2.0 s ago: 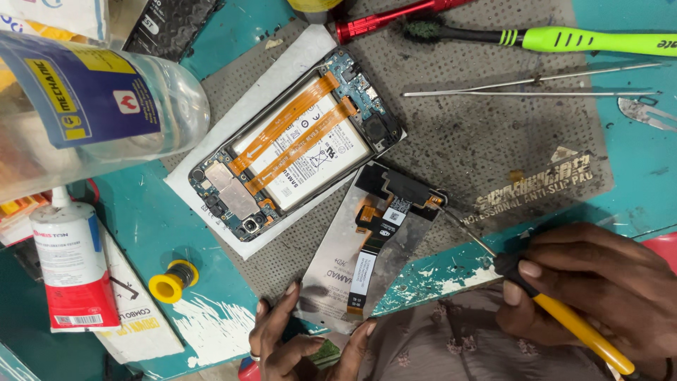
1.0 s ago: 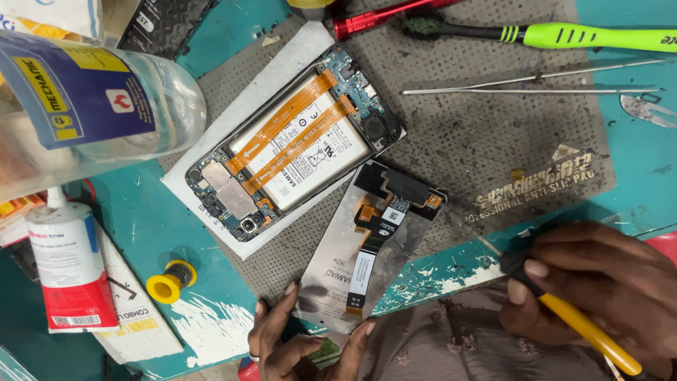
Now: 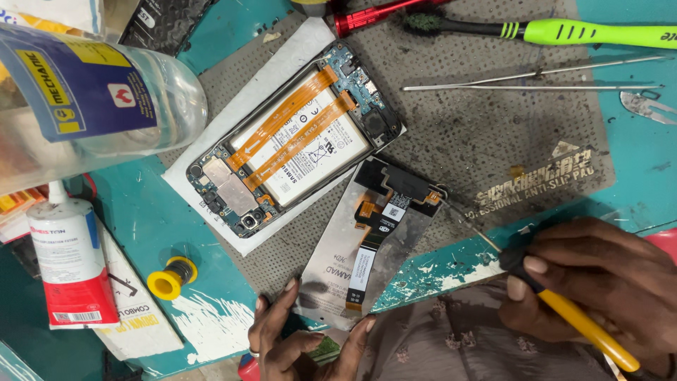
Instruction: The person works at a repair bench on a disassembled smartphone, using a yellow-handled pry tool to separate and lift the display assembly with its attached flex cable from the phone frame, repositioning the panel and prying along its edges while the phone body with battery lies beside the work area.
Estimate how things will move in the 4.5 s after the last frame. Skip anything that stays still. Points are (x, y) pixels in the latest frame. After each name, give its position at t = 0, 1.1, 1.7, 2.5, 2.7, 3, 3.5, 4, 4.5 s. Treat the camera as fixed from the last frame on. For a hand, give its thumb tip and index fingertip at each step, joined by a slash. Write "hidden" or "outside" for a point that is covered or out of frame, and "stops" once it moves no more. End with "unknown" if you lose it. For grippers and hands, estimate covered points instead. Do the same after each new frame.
yellow-handled soldering iron: (542, 293) (546, 293) (568, 304) (567, 269) (573, 264) (578, 253) (614, 257) (394, 329) (300, 362)
phone display panel with flex cable: (367, 242) (370, 245) (368, 242) (370, 240) (371, 245) (365, 261) (365, 261) (365, 261) (350, 272)
left hand: (367, 325)/(315, 335) (369, 326)/(312, 333) (366, 323)/(313, 332) (370, 310)/(320, 305) (363, 320)/(314, 300) (336, 255)/(335, 244) outside/(447, 329) (406, 344)/(417, 326) (293, 376)/(320, 361)
right hand: (511, 270)/(530, 257) (520, 278)/(535, 259) (537, 290)/(556, 270) (535, 248)/(564, 237) (542, 244)/(566, 231) (552, 239)/(566, 221) (564, 246)/(622, 227) (423, 340)/(423, 319) (421, 263)/(338, 232)

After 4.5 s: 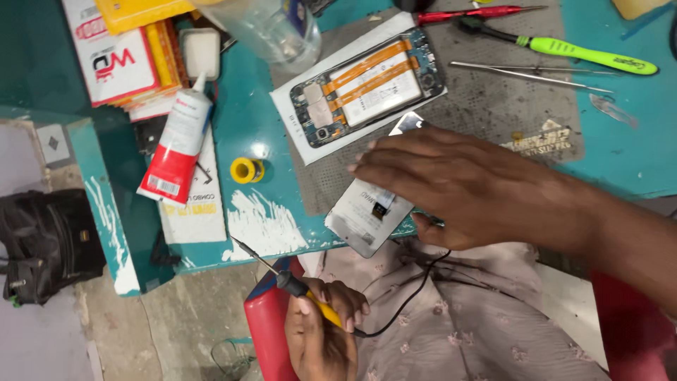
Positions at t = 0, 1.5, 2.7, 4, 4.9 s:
yellow-handled soldering iron: (308, 295) (370, 272) (508, 290) hidden (365, 205)
phone display panel with flex cable: (383, 190) (475, 162) (455, 135) stops
left hand: (299, 305)/(324, 301) (374, 267)/(392, 270) (525, 306)/(502, 306) (539, 228)/(525, 133) (372, 224)/(394, 227)
right hand: (431, 224)/(376, 171) (486, 256)/(539, 171) (517, 304)/(527, 299) (603, 251)/(648, 240) (519, 355)/(501, 312)

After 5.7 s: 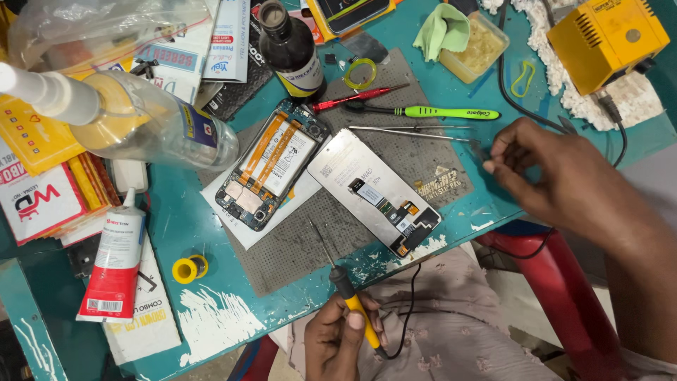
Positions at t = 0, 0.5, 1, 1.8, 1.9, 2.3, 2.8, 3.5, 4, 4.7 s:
yellow-handled soldering iron: (351, 300) (352, 298) (359, 302) (376, 271) (378, 252) (383, 240) (386, 247) (383, 242) stops
small metal scalpel blade: (479, 151) (483, 30) (480, 25) (464, 174) (442, 178) (419, 190) (411, 194) (413, 183) (406, 194) (427, 148)
left hand: (357, 310)/(372, 306) (359, 311)/(372, 306) (365, 313)/(378, 308) (378, 287)/(396, 288) (379, 269)/(401, 271) (381, 251)/(411, 259) (383, 260)/(411, 264) (384, 251)/(406, 262) stops
right hand: (495, 171)/(495, 156) (497, 47)/(498, 28) (497, 29)/(500, 24) (493, 172)/(488, 169) (469, 178)/(464, 173) (440, 179)/(437, 170) (428, 186)/(425, 172) (429, 176)/(425, 164) (417, 183)/(414, 167) (449, 136)/(451, 127)

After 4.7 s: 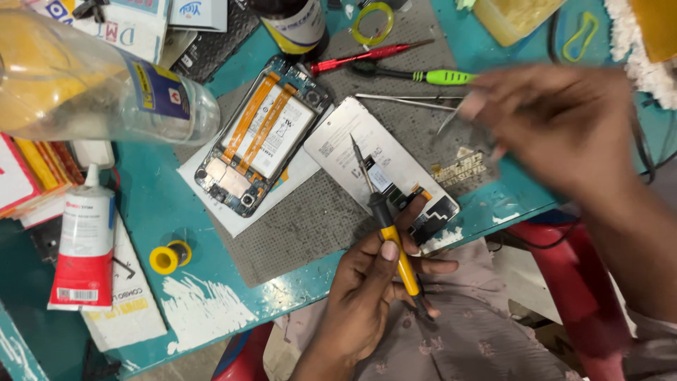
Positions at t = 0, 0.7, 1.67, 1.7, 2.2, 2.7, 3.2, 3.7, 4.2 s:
yellow-handled soldering iron: (388, 229) (390, 229) (392, 230) (392, 229) (391, 229) (387, 225) (383, 223) (403, 248) (534, 246)
small metal scalpel blade: (449, 123) outside (427, 165) (431, 165) (426, 197) (433, 194) (462, 192) (524, 100) (524, 100)
left hand: (385, 244)/(414, 251) (387, 243)/(416, 249) (390, 244)/(419, 252) (390, 244)/(420, 252) (390, 243)/(421, 250) (388, 238)/(413, 244) (383, 236)/(409, 243) (408, 262)/(436, 261) (544, 282)/(572, 269)
right hand: (475, 108)/(478, 96) outside (448, 160)/(449, 143) (453, 159)/(456, 143) (483, 226)/(460, 212) (477, 216)/(456, 203) (490, 210)/(483, 202) (533, 214)/(567, 187) (512, 245)/(535, 209)

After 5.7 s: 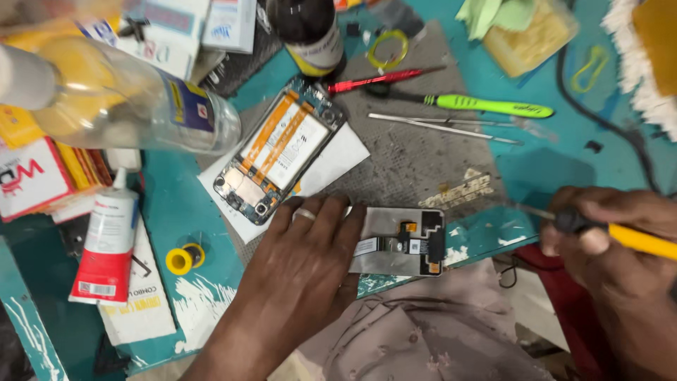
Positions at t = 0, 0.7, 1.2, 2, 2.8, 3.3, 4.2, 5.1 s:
yellow-handled soldering iron: (608, 231) (530, 296) (534, 301) (525, 299) (525, 299) (529, 306) (533, 311) (537, 320)
phone display panel with flex cable: (366, 240) (377, 251) (379, 254) stops
left hand: (350, 276)/(359, 207) (374, 293)/(390, 244) (384, 297)/(391, 250) (390, 300)/(390, 245) (390, 293)/(387, 244) (387, 292)/(388, 247) (384, 290)/(390, 246) (383, 297)/(392, 250)
right hand: (587, 238)/(588, 210) (498, 295)/(514, 277) (505, 297)/(513, 275) (493, 301)/(502, 283) (494, 302)/(508, 285) (497, 302)/(514, 290) (509, 300)/(519, 298) (507, 309)/(525, 309)

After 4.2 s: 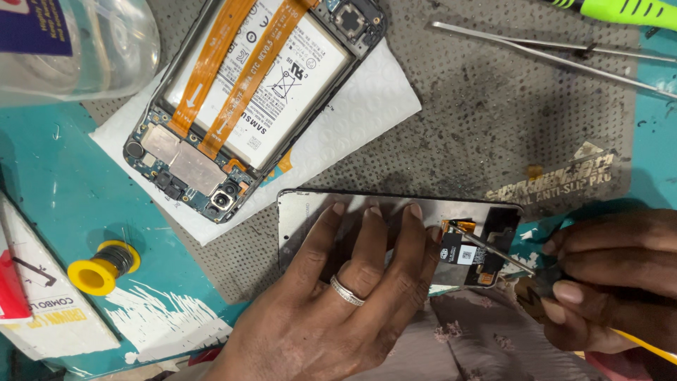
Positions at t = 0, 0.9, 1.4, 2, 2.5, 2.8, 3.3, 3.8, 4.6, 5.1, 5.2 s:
yellow-handled soldering iron: (582, 309) (579, 313) (576, 316) (582, 317) (577, 314) (577, 313) (640, 282) (617, 306) (597, 313) stops
left hand: (406, 292)/(417, 232) (404, 300)/(417, 236) (409, 302)/(418, 236) (404, 301)/(416, 238) (403, 303)/(418, 238) (400, 302)/(418, 238) (406, 300)/(418, 237) (403, 295)/(418, 234) (406, 300)/(419, 237) (404, 306)/(419, 239) (403, 306)/(419, 240)
right hand: (548, 288)/(567, 293) (540, 294)/(565, 299) (542, 295)/(563, 300) (550, 305)/(565, 303) (546, 300)/(568, 308) (542, 305)/(551, 309) (578, 300)/(581, 269) (578, 286)/(576, 269) (563, 302)/(574, 282) stops

